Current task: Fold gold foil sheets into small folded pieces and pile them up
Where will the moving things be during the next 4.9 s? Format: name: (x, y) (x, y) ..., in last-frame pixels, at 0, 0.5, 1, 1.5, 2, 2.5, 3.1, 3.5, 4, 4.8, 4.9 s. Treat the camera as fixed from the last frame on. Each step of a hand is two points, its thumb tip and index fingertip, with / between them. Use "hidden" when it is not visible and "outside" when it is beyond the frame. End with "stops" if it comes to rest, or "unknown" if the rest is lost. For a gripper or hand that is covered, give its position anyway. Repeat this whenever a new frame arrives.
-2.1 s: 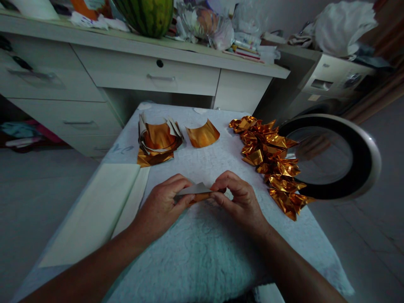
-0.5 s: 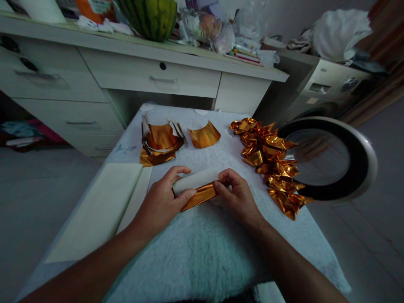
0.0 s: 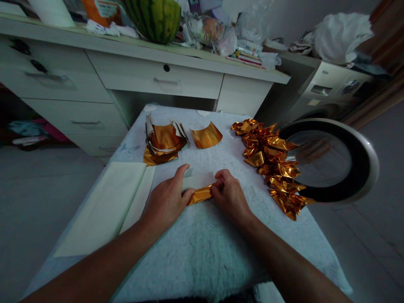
left hand: (190, 188)/(188, 166) (205, 208)/(213, 201) (203, 207)/(211, 202) (204, 209)/(212, 201) (201, 208)/(212, 198) (198, 210)/(210, 198) (184, 221)/(187, 209) (188, 215)/(194, 207) (195, 215)/(200, 205) (193, 206)/(197, 197) (194, 206)/(197, 199)
right hand: (215, 187)/(214, 180) (216, 187)/(214, 179) (218, 186)/(215, 178) (220, 184)/(215, 178) (218, 185)/(213, 181) (216, 190)/(209, 193) (199, 196)/(209, 192) (200, 196)/(209, 191) (209, 194)/(213, 189) (228, 190)/(224, 184) (229, 191)/(223, 182)

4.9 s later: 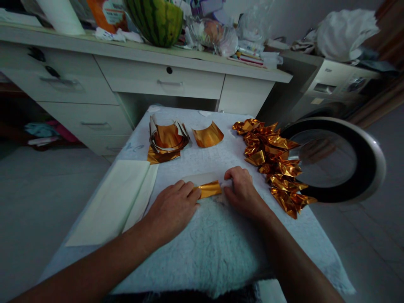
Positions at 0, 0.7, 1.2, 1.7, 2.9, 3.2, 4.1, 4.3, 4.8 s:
left hand: (195, 203)/(198, 196) (190, 191)/(196, 193) (187, 183)/(195, 181) (190, 190)/(197, 185) (199, 193)/(199, 199) (200, 191)/(200, 197) (199, 192)/(198, 197) (199, 192)/(198, 197) (199, 192)/(200, 193)
right hand: (230, 189)/(224, 181) (217, 188)/(213, 189) (213, 189)/(212, 192) (207, 195)/(204, 198) (211, 193)/(210, 196) stops

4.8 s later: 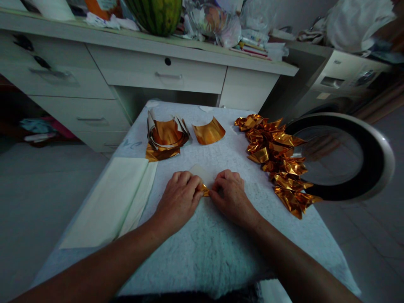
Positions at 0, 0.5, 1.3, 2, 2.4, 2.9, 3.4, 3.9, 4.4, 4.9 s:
gold foil sheet with white backing: (203, 184) (203, 186) (203, 187) (203, 187) (204, 187) (203, 187) (203, 187) (200, 184) (197, 171) (206, 176)
left hand: (200, 191)/(201, 191) (200, 192)/(209, 190) (201, 192)/(209, 190) (201, 192)/(209, 190) (201, 192)/(209, 191) (200, 192)/(210, 190) (198, 193)/(209, 188) (191, 181)/(193, 163) (186, 174)/(182, 155) (195, 186)/(191, 159)
right hand: (211, 191)/(213, 194) (215, 188)/(213, 187) (213, 190)/(212, 167) (214, 190)/(217, 162) (205, 190)/(212, 163) (211, 190)/(211, 162) (213, 191)/(216, 167) (210, 193)/(211, 172) (224, 183)/(226, 162) (218, 177)/(228, 168)

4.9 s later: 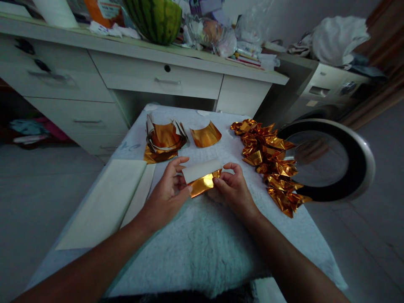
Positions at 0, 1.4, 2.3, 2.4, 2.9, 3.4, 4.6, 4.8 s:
gold foil sheet with white backing: (203, 178) (200, 189) (198, 189) (198, 189) (196, 189) (197, 189) (196, 197) (197, 197)
left hand: (192, 187)/(189, 161) (193, 205)/(194, 208) (191, 204)/(191, 209) (191, 204)/(191, 209) (190, 202)/(190, 207) (191, 200)/(189, 206) (188, 202)/(199, 198) (188, 202)/(199, 197)
right hand: (214, 178)/(224, 169) (209, 204)/(202, 201) (199, 205)/(201, 205) (199, 204)/(201, 205) (200, 200)/(202, 203) (200, 199)/(202, 202) (201, 197)/(201, 192) (198, 199)/(200, 187)

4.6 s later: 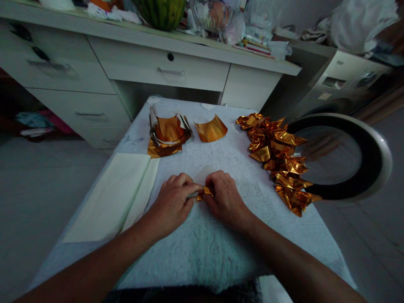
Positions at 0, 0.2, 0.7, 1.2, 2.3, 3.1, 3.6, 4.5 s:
gold foil sheet with white backing: (201, 193) (202, 193) (201, 193) (202, 192) (203, 183) (206, 173) (206, 173) (203, 170)
left hand: (193, 197)/(204, 193) (193, 197)/(204, 192) (192, 197)/(204, 192) (192, 198)/(204, 193) (198, 192)/(201, 167) (195, 174)/(187, 160) (191, 171)/(179, 155) (203, 183)/(196, 156)
right hand: (206, 193)/(206, 188) (203, 194)/(204, 183) (211, 195)/(202, 175) (218, 196)/(201, 172) (214, 182)/(215, 181) (213, 180)/(215, 175) (218, 177)/(223, 163) (213, 179)/(218, 168)

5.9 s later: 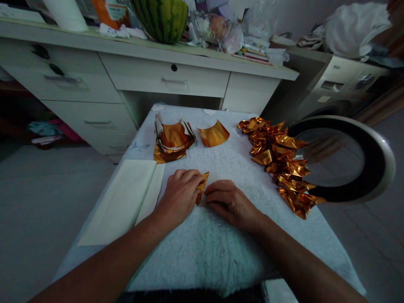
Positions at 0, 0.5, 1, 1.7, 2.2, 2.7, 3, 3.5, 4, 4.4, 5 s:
left hand: (198, 188)/(208, 181) (200, 194)/(210, 186) (198, 195)/(201, 197) (201, 202)/(200, 202) (198, 197)/(200, 201) (201, 200)/(202, 199) (201, 200)/(204, 197) (198, 202)/(204, 197) (198, 203)/(205, 197) (197, 204)/(206, 200) (189, 200)/(195, 193)
right hand: (209, 205)/(201, 207) (203, 200)/(204, 201) (207, 195)/(206, 198) (206, 195)/(208, 198) (206, 195)/(208, 197) (206, 195)/(207, 194) (207, 195)/(209, 194) (204, 198)/(210, 190) (218, 193)/(215, 182) (215, 182)/(205, 168) (212, 183)/(210, 179)

